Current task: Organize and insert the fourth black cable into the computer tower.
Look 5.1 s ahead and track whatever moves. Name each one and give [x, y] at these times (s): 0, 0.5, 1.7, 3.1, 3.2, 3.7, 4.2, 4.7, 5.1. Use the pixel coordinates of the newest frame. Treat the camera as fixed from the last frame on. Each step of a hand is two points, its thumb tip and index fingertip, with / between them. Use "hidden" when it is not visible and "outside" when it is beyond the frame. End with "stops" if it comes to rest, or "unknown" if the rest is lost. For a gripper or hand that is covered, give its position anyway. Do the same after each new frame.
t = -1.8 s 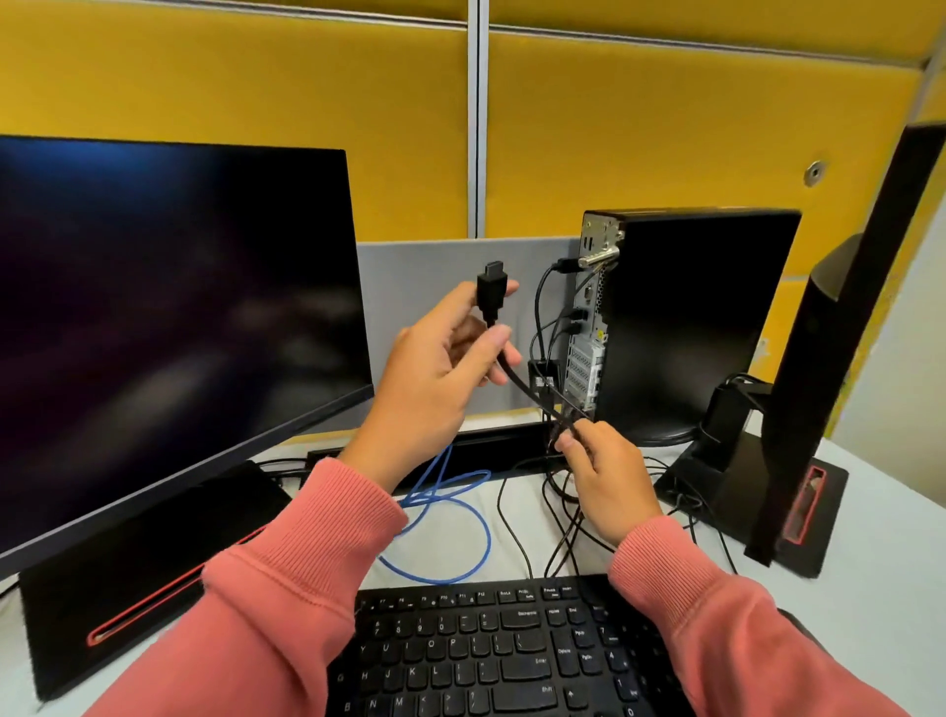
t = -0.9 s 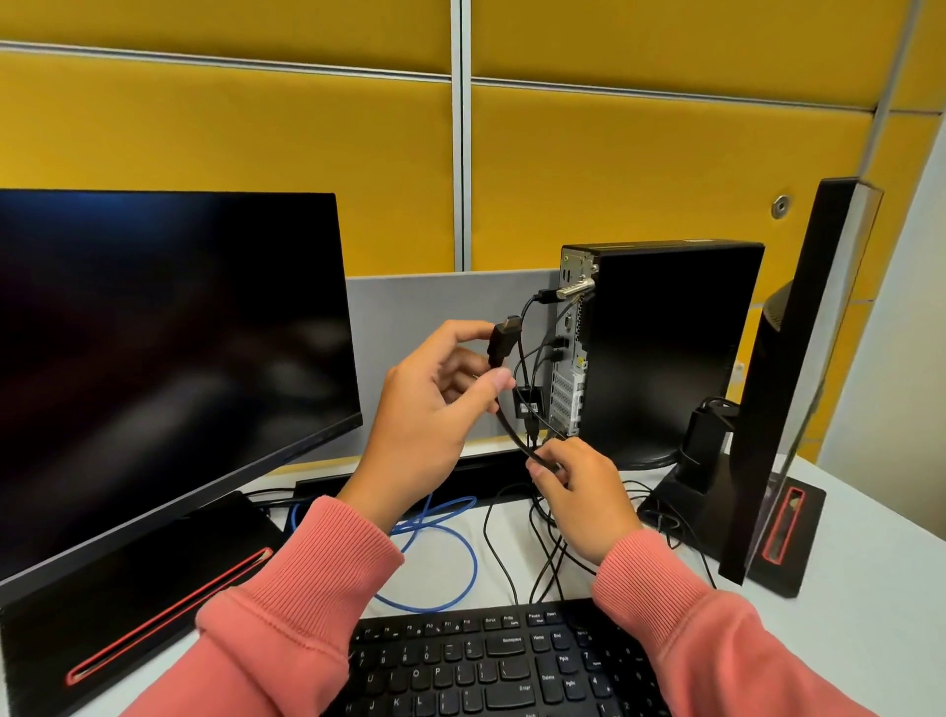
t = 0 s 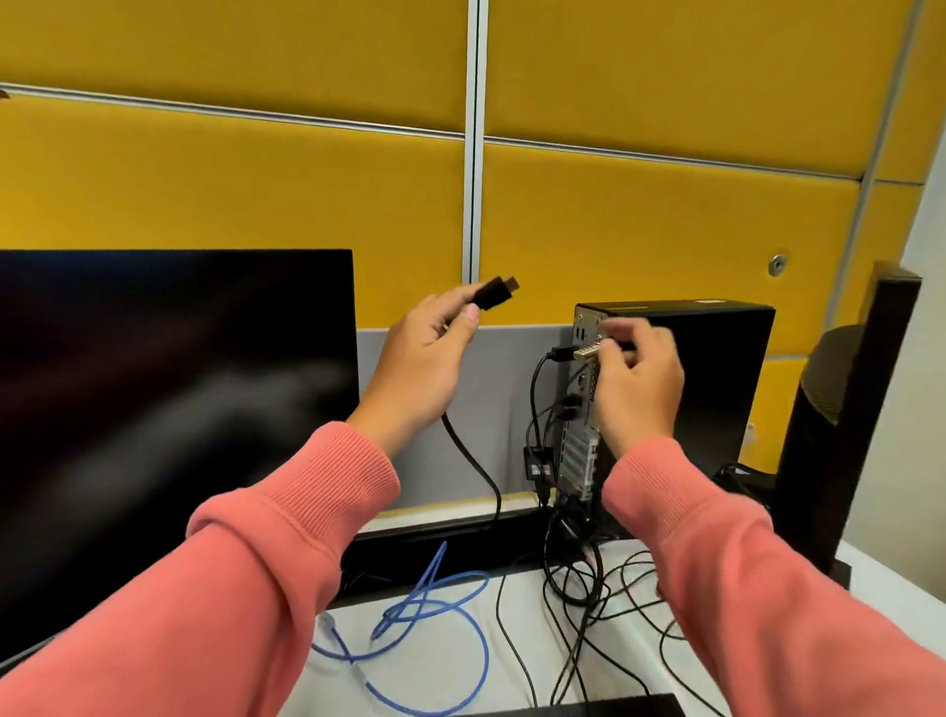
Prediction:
black HDMI cable: [467, 452] [464, 444] [505, 435] stops
left hand: [471, 305]/[493, 276] [483, 344]/[499, 329] [558, 330]/[561, 320] [563, 335]/[560, 327] [563, 337]/[560, 330] [564, 333]/[560, 326] [568, 331]/[568, 325] [545, 347]/[540, 352] [543, 338]/[540, 348]
right hand: [612, 340]/[600, 328] [611, 324]/[617, 305] [615, 327]/[612, 308] stops

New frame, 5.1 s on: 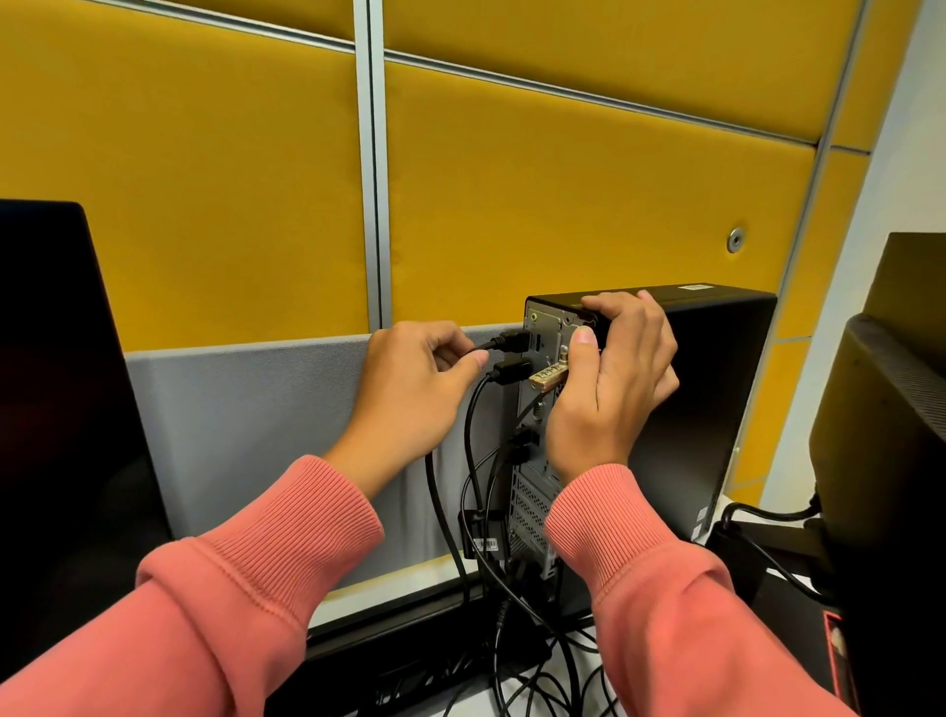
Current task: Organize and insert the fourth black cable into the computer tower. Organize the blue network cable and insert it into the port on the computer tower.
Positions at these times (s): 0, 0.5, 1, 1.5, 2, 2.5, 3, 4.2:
black HDMI cable: [435, 492] [433, 489] [436, 489] [444, 483] [445, 448] stops
blue network cable: hidden hidden hidden outside outside outside outside [380, 644]
left hand: [483, 350]/[480, 365] [489, 356]/[482, 370] [490, 355]/[483, 370] [483, 393]/[481, 351] [404, 615]/[419, 554] outside outside outside
right hand: [586, 334]/[584, 306] [587, 333]/[585, 305] [587, 332]/[584, 304] [585, 330]/[584, 308] [569, 420]/[586, 354] outside outside [502, 697]/outside

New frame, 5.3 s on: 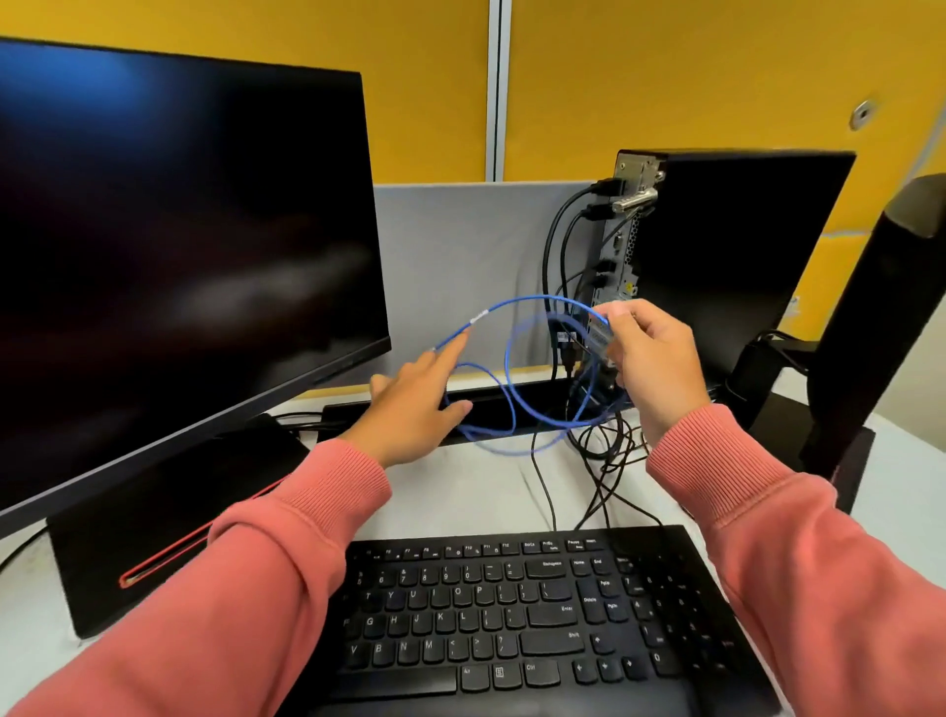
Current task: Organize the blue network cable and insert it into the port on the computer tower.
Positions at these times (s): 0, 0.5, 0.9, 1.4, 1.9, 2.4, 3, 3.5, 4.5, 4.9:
blue network cable: [517, 384] [555, 374] [575, 351] [577, 348] [501, 270] [495, 321] [503, 339] [521, 300] [520, 355] [515, 367]
left hand: [467, 398]/[466, 329] [508, 388]/[513, 339] [485, 441]/[466, 438] [488, 449]/[474, 445] [446, 187]/[437, 202] [492, 212]/[466, 223] [490, 219]/[488, 202] [483, 203]/[450, 160] [462, 281]/[441, 318] [522, 220]/[540, 232]
right hand: [615, 306]/[588, 322] [647, 257]/[610, 284] [699, 224]/[654, 234] [675, 280]/[692, 238] [625, 267]/[602, 273] [662, 235]/[667, 282] [636, 189]/[609, 226] [666, 191]/[639, 196] [664, 200]/[651, 190] [569, 315]/[554, 293]

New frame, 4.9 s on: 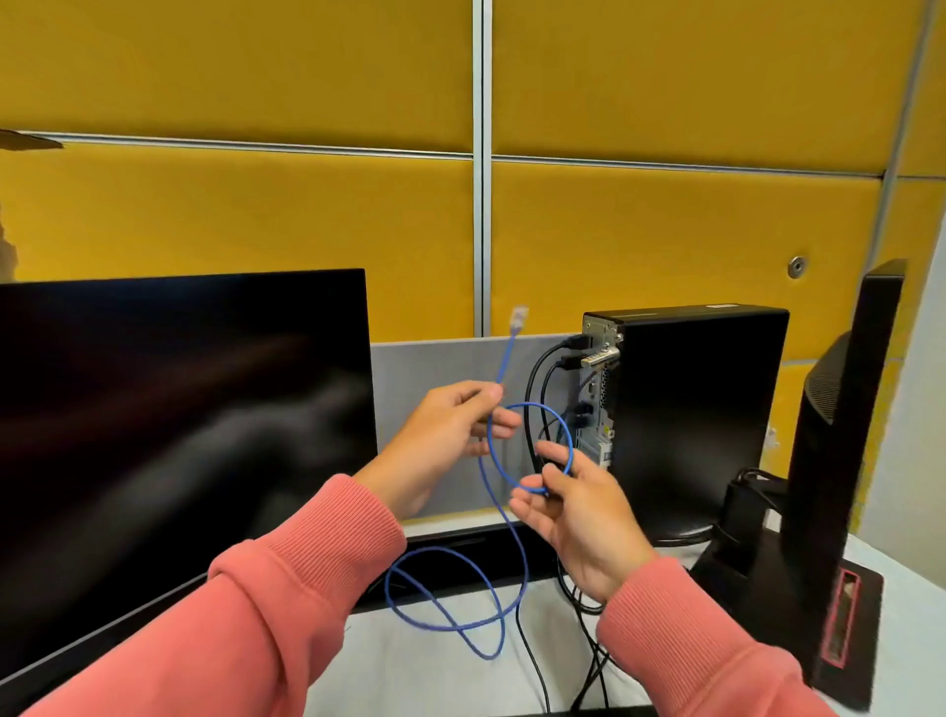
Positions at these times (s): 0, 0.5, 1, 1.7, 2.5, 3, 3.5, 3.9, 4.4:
blue network cable: [503, 510] [545, 514] [537, 538] [511, 540] [544, 565] [539, 551] [544, 555] [494, 529] [493, 533]
left hand: [496, 386]/[513, 394] [491, 386]/[516, 380] [483, 395]/[506, 382] [456, 403]/[450, 409] [553, 486]/[560, 510] [574, 443]/[593, 411] [587, 446]/[598, 433] [537, 394]/[554, 382] [555, 424]/[560, 420]
right hand: [546, 467]/[531, 445] [582, 473]/[583, 448] [595, 492]/[563, 436] [566, 468]/[583, 460] [586, 452]/[554, 462] [581, 483]/[620, 504] [560, 497]/[564, 513] [615, 387]/[599, 370] [640, 316]/[617, 312]

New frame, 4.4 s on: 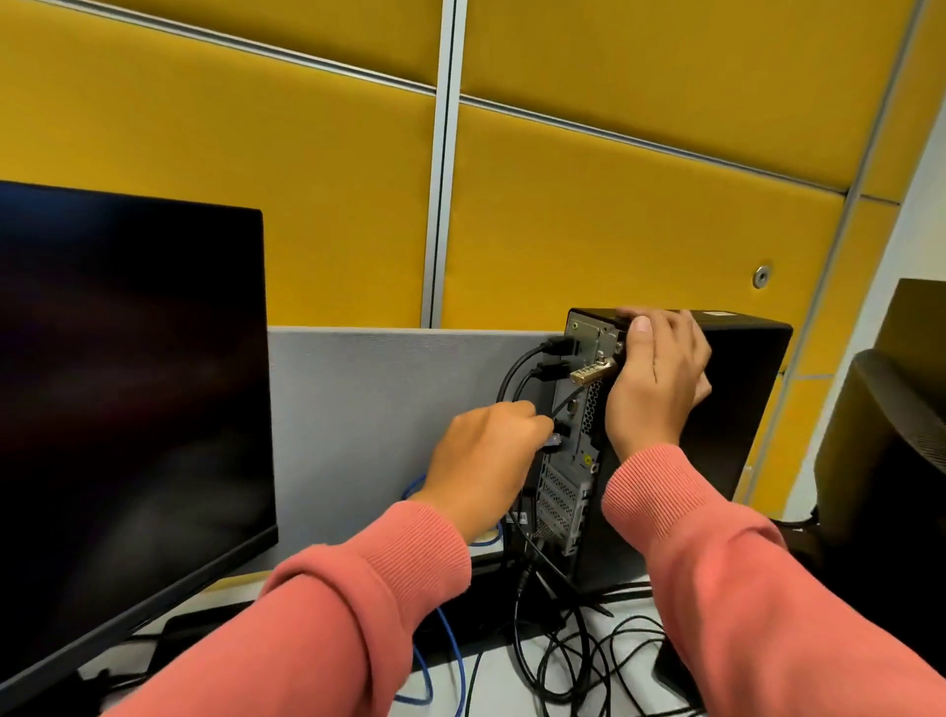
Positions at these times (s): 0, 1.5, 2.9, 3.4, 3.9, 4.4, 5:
blue network cable: [440, 614] [441, 591] [425, 536] stops
left hand: [526, 450]/[534, 446] [529, 430]/[544, 440] outside/[391, 676] outside/[373, 703] [497, 613]/[510, 593] [532, 582]/[532, 555] [519, 573]/[533, 550]
right hand: [652, 322]/[617, 312] [644, 328]/[616, 319] [517, 656]/[484, 633] outside [596, 685]/[589, 675] [607, 594]/[636, 651] [636, 382]/[663, 346]

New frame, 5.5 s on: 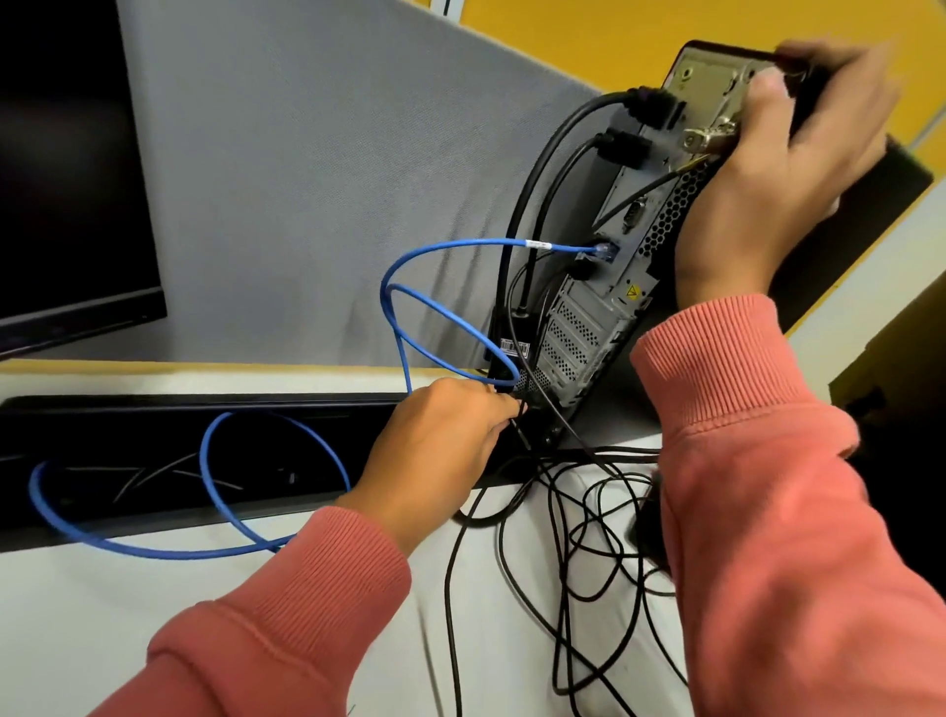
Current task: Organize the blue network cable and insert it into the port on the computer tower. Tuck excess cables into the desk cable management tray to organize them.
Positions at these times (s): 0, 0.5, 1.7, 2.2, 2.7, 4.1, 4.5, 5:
blue network cable: [399, 340] [399, 340] [399, 340] [399, 340] [399, 340] [399, 340] [404, 386] [391, 462]

